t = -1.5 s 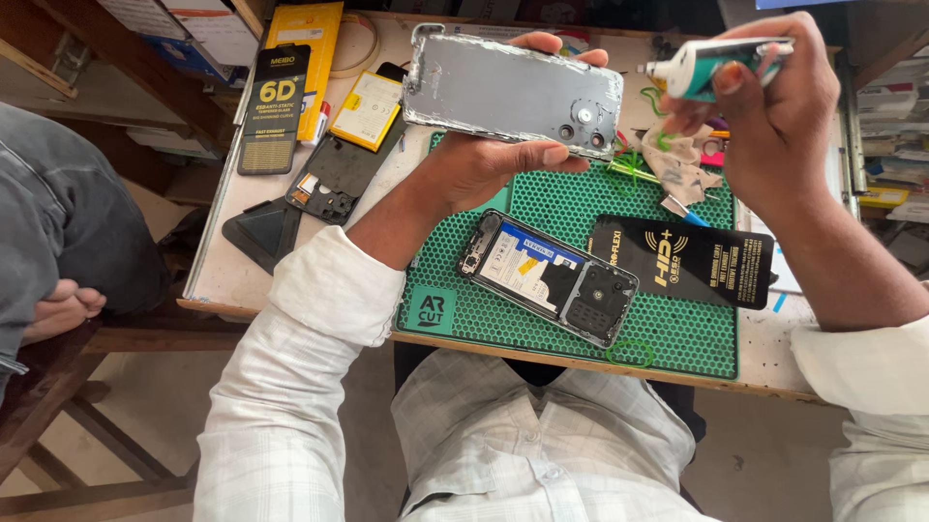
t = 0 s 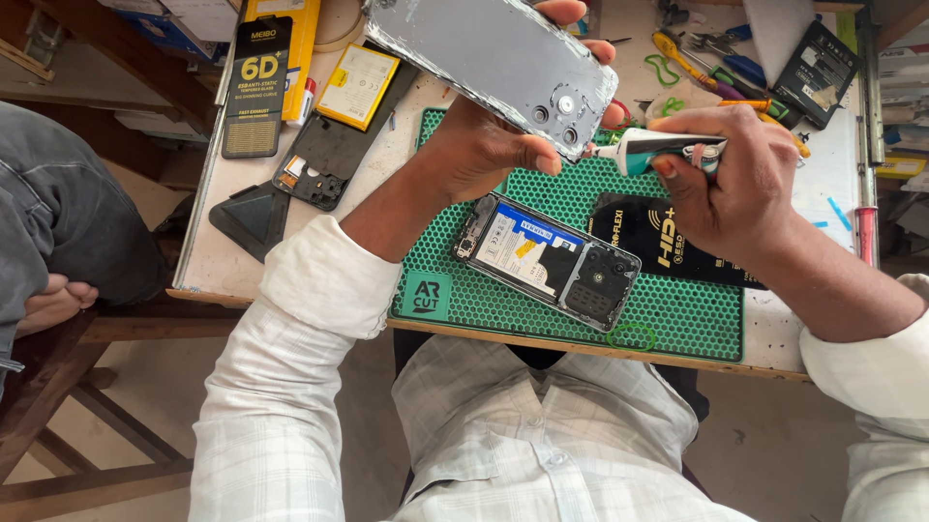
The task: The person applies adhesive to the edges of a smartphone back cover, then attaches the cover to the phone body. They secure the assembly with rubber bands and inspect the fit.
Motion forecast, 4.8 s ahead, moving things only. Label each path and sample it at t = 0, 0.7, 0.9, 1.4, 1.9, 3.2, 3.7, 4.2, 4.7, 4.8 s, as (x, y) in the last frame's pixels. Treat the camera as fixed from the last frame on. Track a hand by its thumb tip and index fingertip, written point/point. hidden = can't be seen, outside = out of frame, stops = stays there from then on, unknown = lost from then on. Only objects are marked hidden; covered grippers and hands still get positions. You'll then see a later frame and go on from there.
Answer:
phone back cover, pale green outside and grey inside: (493, 58) (494, 58) (493, 59) (495, 60) (499, 63) (504, 68) (534, 83) (572, 97) (556, 86) (558, 90)
white and teal adhesive tube: (662, 152) (651, 170) (659, 157) (671, 141) (682, 131) (726, 92) (735, 35) (688, 39) (653, 114) (650, 109)
left hand: (548, 173)/(572, 13) (549, 176)/(571, 12) (547, 177)/(573, 13) (541, 178)/(574, 22) (539, 182)/(576, 18) (552, 194)/(581, 32) (587, 217)/(587, 52) (601, 235)/(609, 82) (601, 221)/(599, 67) (598, 224)/(604, 70)
right hand: (658, 159)/(683, 124) (642, 176)/(668, 145) (650, 161)/(677, 129) (662, 139)/(688, 111) (673, 124)/(703, 106) (718, 105)/(743, 74) (740, 61)/(740, 27) (688, 67)/(696, 28) (656, 133)/(671, 60) (650, 114)/(673, 34)

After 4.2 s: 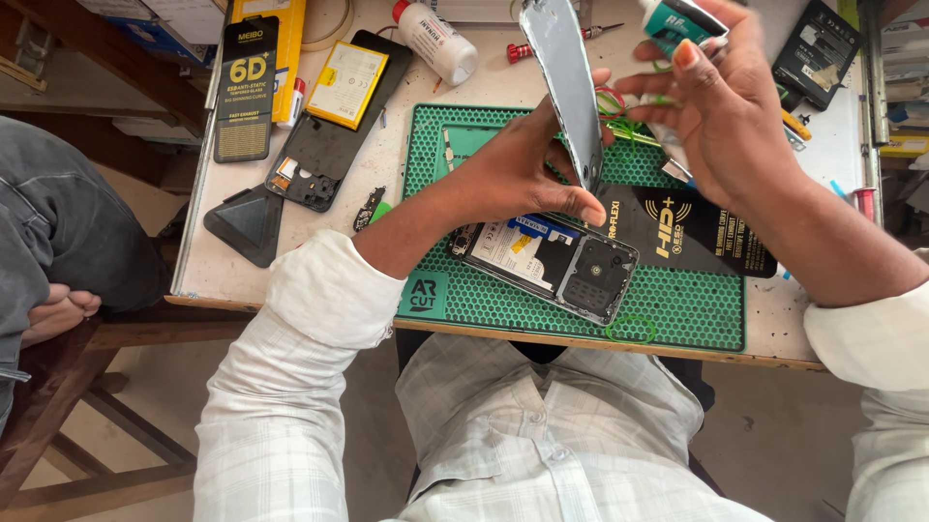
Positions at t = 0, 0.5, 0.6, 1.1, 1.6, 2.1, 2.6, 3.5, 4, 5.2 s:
phone back cover, pale green outside and grey inside: (566, 87) (548, 77) (551, 81) (570, 106) (591, 95) (590, 108) (586, 112) (582, 124) stops
white and teal adhesive tube: (682, 23) (649, 102) (645, 97) (645, 97) (645, 97) (645, 97) (645, 97) (638, 84) (643, 70) (716, 32)
left hand: (599, 227)/(603, 70) (599, 213)/(592, 56) (595, 216)/(597, 59) (624, 225)/(615, 86) (594, 230)/(583, 45) (591, 202)/(564, 33) (595, 180)/(557, 44) (589, 188)/(568, 48) (589, 193)/(567, 48) (584, 202)/(568, 49)
right hand: (683, 52)/(691, 11) (653, 121)/(667, 45) (645, 102)/(667, 18) (579, 216)/(610, 72) (610, 175)/(641, 47) (613, 187)/(627, 68) (648, 112)/(673, 32) (657, 90)/(649, 70) (640, 88)/(667, 59) (695, 41)/(718, 8)

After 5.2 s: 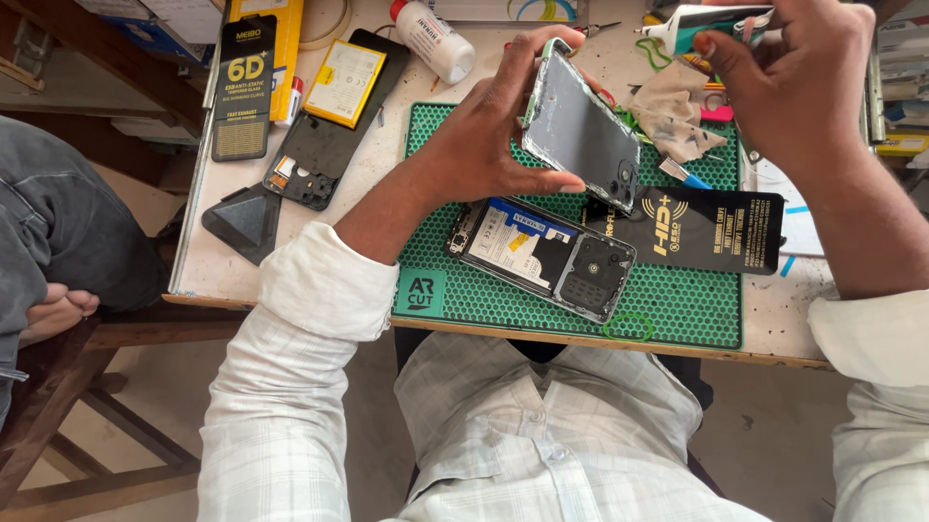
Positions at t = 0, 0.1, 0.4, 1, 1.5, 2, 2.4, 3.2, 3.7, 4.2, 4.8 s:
white and teal adhesive tube: (711, 30) (709, 30) (678, 53) (703, 42) (658, 58) (651, 63) (652, 74) (656, 86) (660, 89) (660, 95) (684, 92)
left hand: (581, 200)/(564, 48) (582, 200)/(566, 46) (580, 200)/(565, 51) (579, 197)/(567, 46) (581, 201)/(570, 52) (580, 206)/(571, 53) (578, 204)/(566, 50) (573, 201)/(560, 51) (574, 199)/(564, 51) (575, 202)/(565, 49) (547, 198)/(554, 63)
right hand: (691, 40)/(714, 7) (692, 42)/(713, 10) (668, 62)/(679, 38) (692, 47)/(719, 23) (654, 74)/(675, 46) (641, 76)/(668, 45) (642, 83)/(670, 54) (643, 91)/(669, 61) (648, 93)/(671, 74) (644, 103)/(672, 73) (673, 102)/(699, 82)

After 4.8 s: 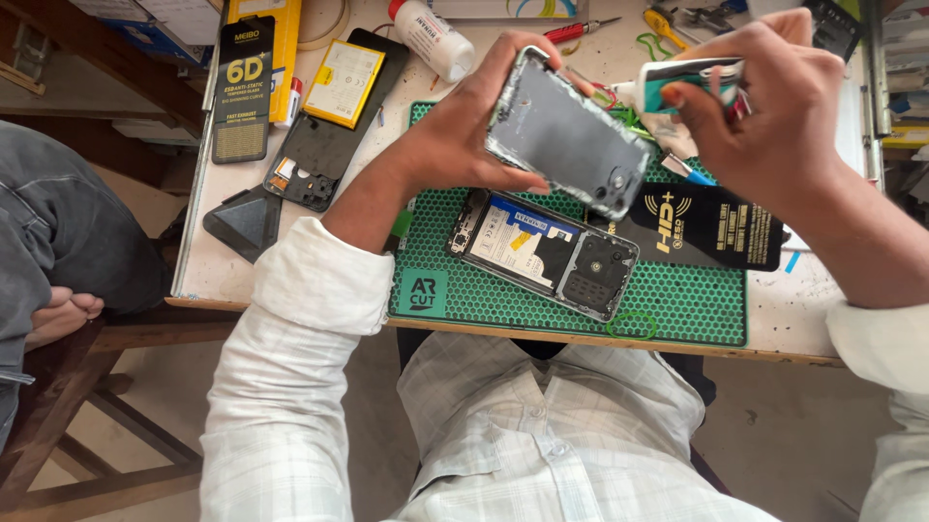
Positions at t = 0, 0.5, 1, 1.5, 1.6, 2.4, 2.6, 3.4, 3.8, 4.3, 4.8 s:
phone back cover, pale green outside and grey inside: (568, 135) (536, 163) (541, 178) (543, 177) (542, 176) (538, 175) stops
white and teal adhesive tube: (687, 87) (687, 110) (620, 139) (616, 143) (616, 145) (629, 159) (630, 160) (636, 168) (644, 174) (651, 183) (660, 189)
left hand: (549, 196)/(554, 59) (504, 220)/(519, 103) (506, 223)/(532, 120) (503, 223)/(531, 120) (504, 223)/(531, 120) (499, 223)/(526, 120) stops
right hand: (675, 98)/(701, 77) (672, 112)/(693, 86) (605, 155)/(618, 120) (599, 161)/(608, 126) (599, 160)/(609, 128) (616, 170)/(626, 145) (617, 173)/(630, 147) (631, 178)/(641, 161) (634, 186)/(646, 164) (646, 199)/(653, 172) (659, 202)/(660, 176)

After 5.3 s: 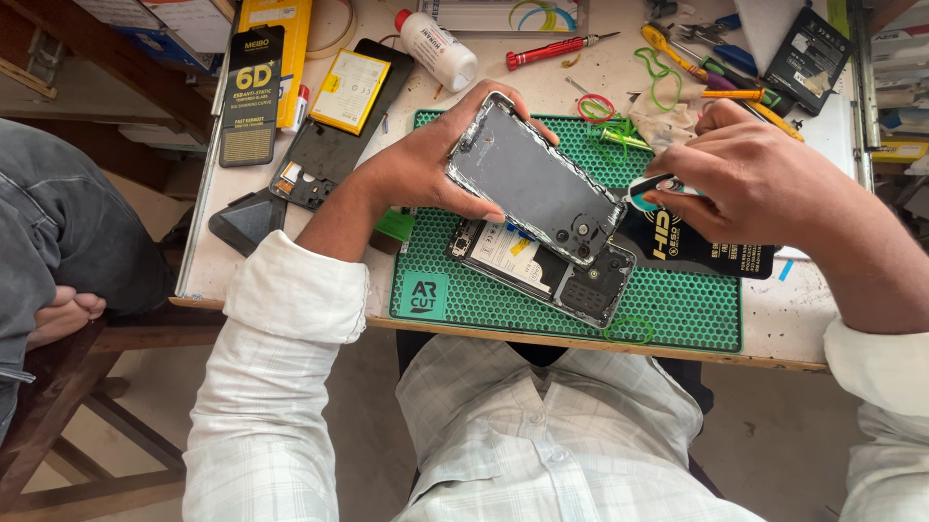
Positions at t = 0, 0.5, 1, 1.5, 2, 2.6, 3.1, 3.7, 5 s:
phone back cover, pale green outside and grey inside: (534, 178) (533, 178) (525, 154) (454, 93) (418, 89) (364, 58) (360, 45) (362, 49) (372, 56)
white and teal adhesive tube: (656, 193) (654, 177) (676, 112) (668, 124) (661, 130) stops
open phone body with exposed battery: (541, 262) (541, 262) (541, 262) (541, 262) (541, 262) (541, 262) (537, 258) (552, 236) (561, 207)
left hand: (496, 227)/(525, 124) (496, 227)/(522, 125) (501, 209)/(514, 90) (384, 89)/(471, 46) (324, 32)/(456, 39) (265, 28)/outside (278, 33)/outside (284, 31)/outside (278, 30)/outside
right hand: (655, 206)/(660, 180) (648, 193)/(654, 162) (665, 139)/(676, 92) (662, 144)/(657, 95) (661, 137)/(669, 79) (491, 295)/(502, 172) (500, 290)/(499, 173) (511, 270)/(483, 137) (621, 183)/(621, 149)

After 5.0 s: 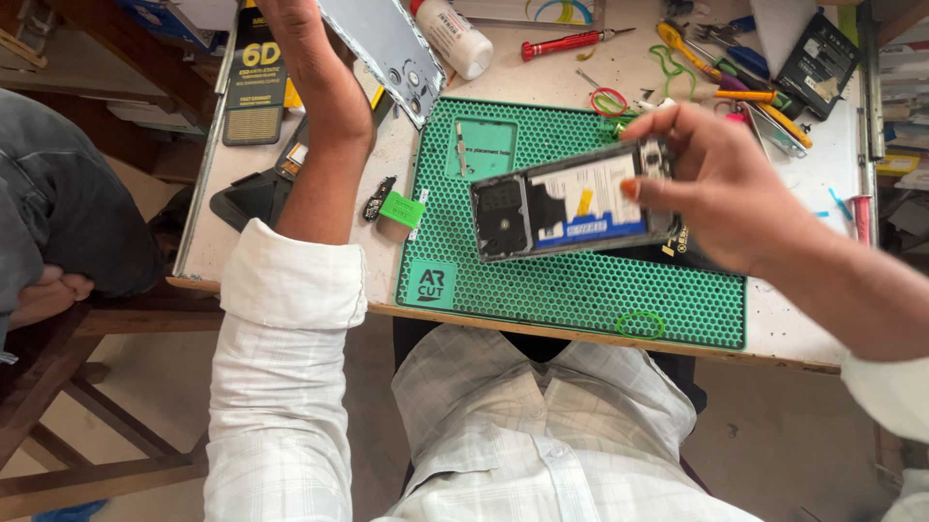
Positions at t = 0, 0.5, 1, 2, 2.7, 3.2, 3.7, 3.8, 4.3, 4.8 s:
phone back cover, pale green outside and grey inside: (383, 41) (382, 44) (385, 42) (387, 48) (400, 56) (493, 55) (562, 136) (566, 141) (589, 135) (601, 165)
open phone body with exposed battery: (573, 200) (570, 246) (569, 247) (566, 256) stops
black HD+ screen protector pack: (679, 246) (679, 246) (739, 216) (704, 173) (812, 119) stops
left hand: (290, 7)/outside (293, 5)/outside (296, 4)/outside (298, 2)/outside (331, 6)/outside (514, 114)/(492, 20) (569, 198)/(553, 93) (574, 197)/(559, 93) (567, 194)/(571, 62) (544, 205)/(564, 80)
right hand: (629, 180)/(630, 146) (616, 249)/(601, 199) (615, 254)/(598, 205) (733, 135)/(719, 125) (798, 17)/(812, 54) (761, 104)/(811, 51) (573, 227)/(588, 75) (575, 224)/(588, 76) (615, 204)/(632, 80) (653, 246)/(671, 113)

